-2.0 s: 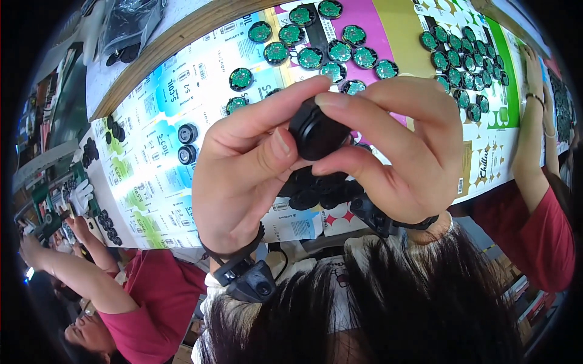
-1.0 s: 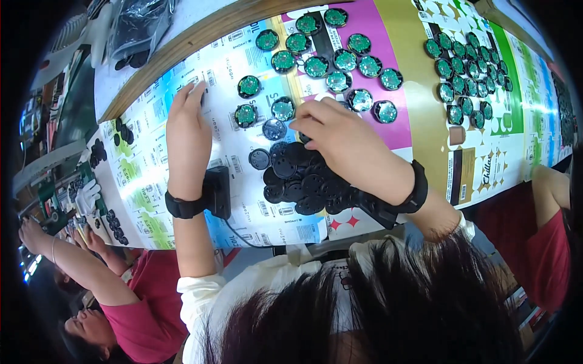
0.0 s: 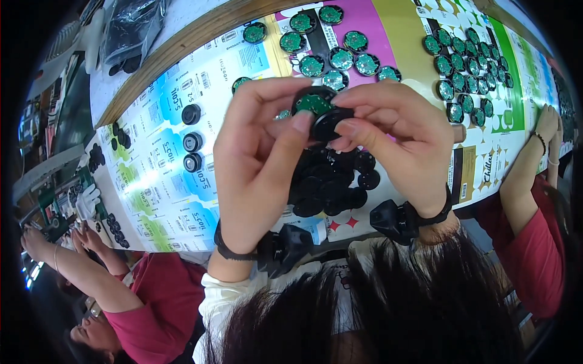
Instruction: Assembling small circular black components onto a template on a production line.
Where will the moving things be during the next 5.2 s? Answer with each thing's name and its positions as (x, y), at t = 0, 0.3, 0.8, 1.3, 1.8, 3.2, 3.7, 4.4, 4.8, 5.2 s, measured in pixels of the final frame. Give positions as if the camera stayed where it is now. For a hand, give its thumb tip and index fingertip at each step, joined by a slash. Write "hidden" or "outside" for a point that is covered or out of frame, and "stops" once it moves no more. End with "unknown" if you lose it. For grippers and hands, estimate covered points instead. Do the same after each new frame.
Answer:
round black housing with green circuit board: (313, 105) (306, 116) (309, 139) (314, 141) (316, 145) (196, 94) stops
round black housing with green circuit board: (254, 33) (254, 33) (254, 33) (254, 33) (254, 33) (289, 93) (318, 125) (331, 155) (332, 159) (331, 161)
black disc cover: (332, 124) (331, 118) (328, 150) (333, 149) (318, 161) hidden hidden hidden hidden hidden
black disc cover: hidden hidden hidden hidden hidden (343, 120) (349, 129) (356, 134) (347, 154) (344, 157)
left hand: (307, 115)/(300, 70) (304, 134)/(305, 91) (289, 162)/(300, 91) (302, 166)/(313, 93) (309, 164)/(308, 119) (294, 94)/(300, 74) (325, 130)/(330, 100) (315, 149)/(316, 94) (316, 167)/(328, 99) (319, 171)/(330, 107)
right hand: (347, 128)/(341, 100) (343, 135)/(336, 99) (333, 170)/(333, 110) (336, 174)/(334, 113) (316, 178)/(309, 113) (355, 134)/(340, 113) (364, 128)/(347, 96) (356, 157)/(364, 107) (348, 181)/(351, 128) (345, 183)/(349, 129)

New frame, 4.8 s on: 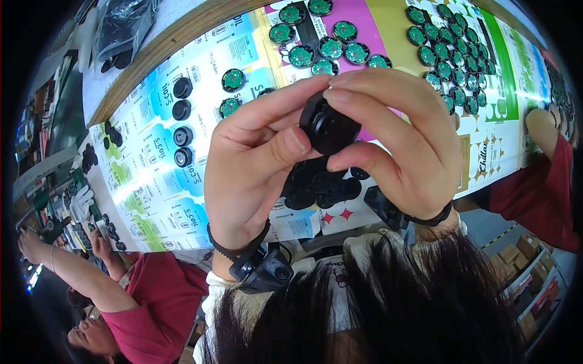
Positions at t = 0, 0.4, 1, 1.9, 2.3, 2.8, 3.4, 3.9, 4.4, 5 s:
round black housing with green circuit board: (315, 120) (314, 122) (316, 135) (206, 161) (212, 158) (219, 154) (219, 154) (219, 154) hidden hidden
round black housing with green circuit board: (331, 48) (331, 48) (331, 48) (331, 48) (331, 48) (351, 89) (382, 133) (396, 159) (396, 167) (335, 150)
black disc cover: (335, 127) (332, 130) (318, 126) hidden hidden hidden hidden hidden hidden hidden
black disc cover: hidden hidden hidden (341, 144) (346, 142) (393, 136) (410, 142) (415, 169) (407, 174) (330, 151)
left hand: (301, 138)/(314, 76) (304, 142)/(316, 83) (315, 128)/(318, 100) (208, 169)/(218, 137) (260, 124)/(267, 93) (358, 96)/(368, 76) (390, 158)/(387, 110) (397, 182)/(399, 115) (399, 192)/(386, 124) (320, 148)/(333, 120)
right hand: (338, 160)/(337, 94) (335, 163)/(335, 96) (331, 131)/(313, 91) (355, 148)/(345, 123) (351, 144)/(348, 127) (403, 139)/(404, 121) (403, 162)/(427, 118) (399, 195)/(430, 143) (396, 194)/(425, 150) (383, 169)/(377, 125)

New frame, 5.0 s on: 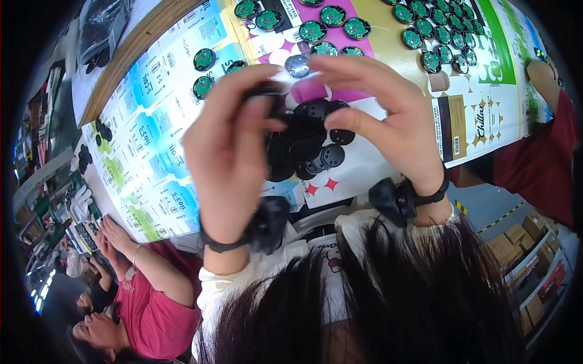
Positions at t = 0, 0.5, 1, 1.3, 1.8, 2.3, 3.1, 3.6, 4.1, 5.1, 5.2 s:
round black housing with green circuit board: (266, 100) (216, 109) (166, 124) stops
round black housing with green circuit board: (352, 54) (352, 54) (376, 67) (396, 88) (375, 91) (377, 106) (341, 111) (227, 132) (168, 151) stops
round black housing with green circuit board: (312, 32) (312, 32) (312, 32) (312, 32) (312, 32) (312, 32) (312, 32) (312, 32) (310, 27) (362, 94) (371, 110)
black disc cover: hidden (326, 112) (401, 100) (426, 109) (417, 107) (414, 119) (357, 118) hidden hidden hidden hidden
black disc cover: hidden hidden hidden hidden hidden hidden hidden (324, 114) (324, 110) (412, 103) (421, 113)
left hand: (258, 104)/(268, 74) (210, 102)/(205, 78) (371, 64)/(380, 50) (405, 90)/(417, 64) (398, 103)/(391, 56) (407, 129)/(398, 61) (350, 115)/(359, 95) (162, 155)/(156, 131) (313, 25)/outside (389, 113)/(381, 62) (404, 135)/(395, 67)
right hand: (339, 121)/(322, 72) (352, 120)/(345, 101) (413, 110)/(406, 91) (438, 115)/(436, 87) (406, 135)/(428, 87) (403, 155)/(436, 90) (362, 140)/(362, 83) (347, 118)/(325, 96) (339, 121)/(331, 95) (402, 130)/(432, 69) (406, 142)/(442, 76)

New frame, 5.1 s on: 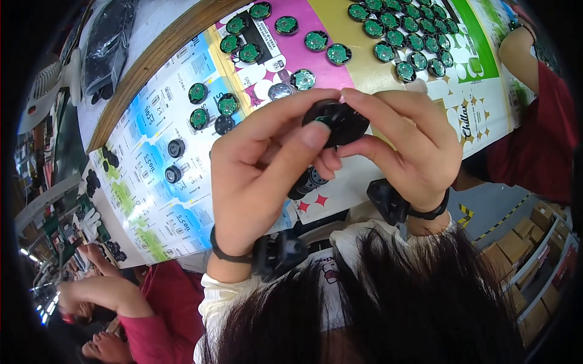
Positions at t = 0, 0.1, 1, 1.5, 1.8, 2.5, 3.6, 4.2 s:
round black housing with green circuit board: (322, 118) (327, 132) (317, 141) (286, 140) (264, 158) hidden (205, 189) (205, 189)
round black housing with green circuit board: (316, 41) (316, 41) (316, 41) (316, 41) (316, 41) (316, 41) (330, 128) (318, 155)
black disc cover: (346, 124) (353, 131) (336, 148) (287, 142) (268, 159) hidden hidden hidden
black disc cover: hidden hidden hidden hidden hidden (327, 156) (352, 125) (341, 152)
left hand: (319, 137)/(319, 94) (319, 154)/(327, 97) (310, 165)/(323, 95) (283, 145)/(285, 115) (247, 154)/(258, 135) (268, 87)/(277, 57) (326, 134)/(337, 95) (306, 164)/(328, 105)
right hand: (350, 146)/(356, 92) (354, 155)/(361, 97) (335, 180)/(340, 114) (302, 152)/(287, 114) (302, 156)/(284, 126) (331, 157)/(325, 143) (360, 137)/(362, 101) (344, 179)/(352, 121)

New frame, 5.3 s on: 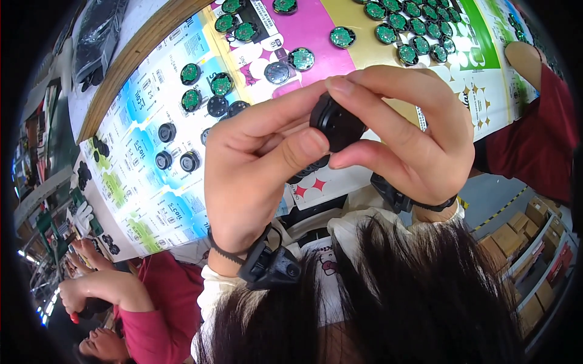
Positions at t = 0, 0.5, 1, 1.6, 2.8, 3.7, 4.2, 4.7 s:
round black housing with green circuit board: (189, 161) (189, 161) (176, 165) stops
round black housing with green circuit board: (322, 118) (294, 134) hidden hidden (206, 171) stops
round black housing with green circuit board: (342, 37) (342, 37) (342, 37) (362, 32) (355, 118) (350, 128) (312, 153) (134, 136)
black disc cover: (343, 126) (296, 143) hidden hidden hidden hidden hidden hidden
black disc cover: hidden hidden (324, 153) (399, 89) (377, 130) (373, 137) (313, 159) hidden
black disc cover: (277, 73) (277, 73) (277, 73) (277, 73) (277, 73) (277, 73) (277, 73) (258, 71)
left hand: (324, 143)/(330, 87) (292, 139)/(298, 116) (212, 176)/(220, 144) (365, 40)/(368, 25) (348, 136)/(356, 72) (358, 163)/(355, 82) (305, 156)/(319, 138) (128, 139)/(123, 120)
right hand: (346, 159)/(342, 86) (306, 167)/(289, 104) (329, 157)/(324, 143) (415, 95)/(410, 64) (366, 161)/(392, 97) (365, 169)/(390, 103) (323, 164)/(311, 119) (282, 78)/(264, 58)

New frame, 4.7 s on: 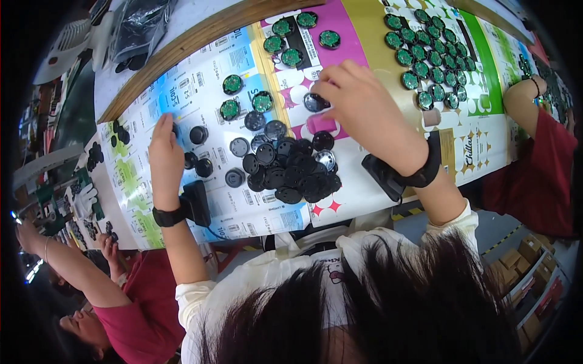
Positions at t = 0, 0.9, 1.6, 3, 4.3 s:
round black housing with green circuit board: (329, 39) (336, 74) (322, 137) (305, 115) hidden
round black housing with green circuit board: (273, 45) (273, 45) (273, 45) (273, 45) (291, 86)
black disc cover: (316, 101) (397, 111) (342, 126) (307, 123) hidden
left hand: (169, 130)/(167, 111) (348, 76)/(359, 56) (317, 136)/(321, 98) (304, 122)/(312, 94) (303, 83)/(311, 71)
right hand: (332, 110)/(322, 91) (405, 117)/(409, 96) (349, 146)/(348, 103) (321, 132)/(308, 95) (362, 109)/(345, 89)

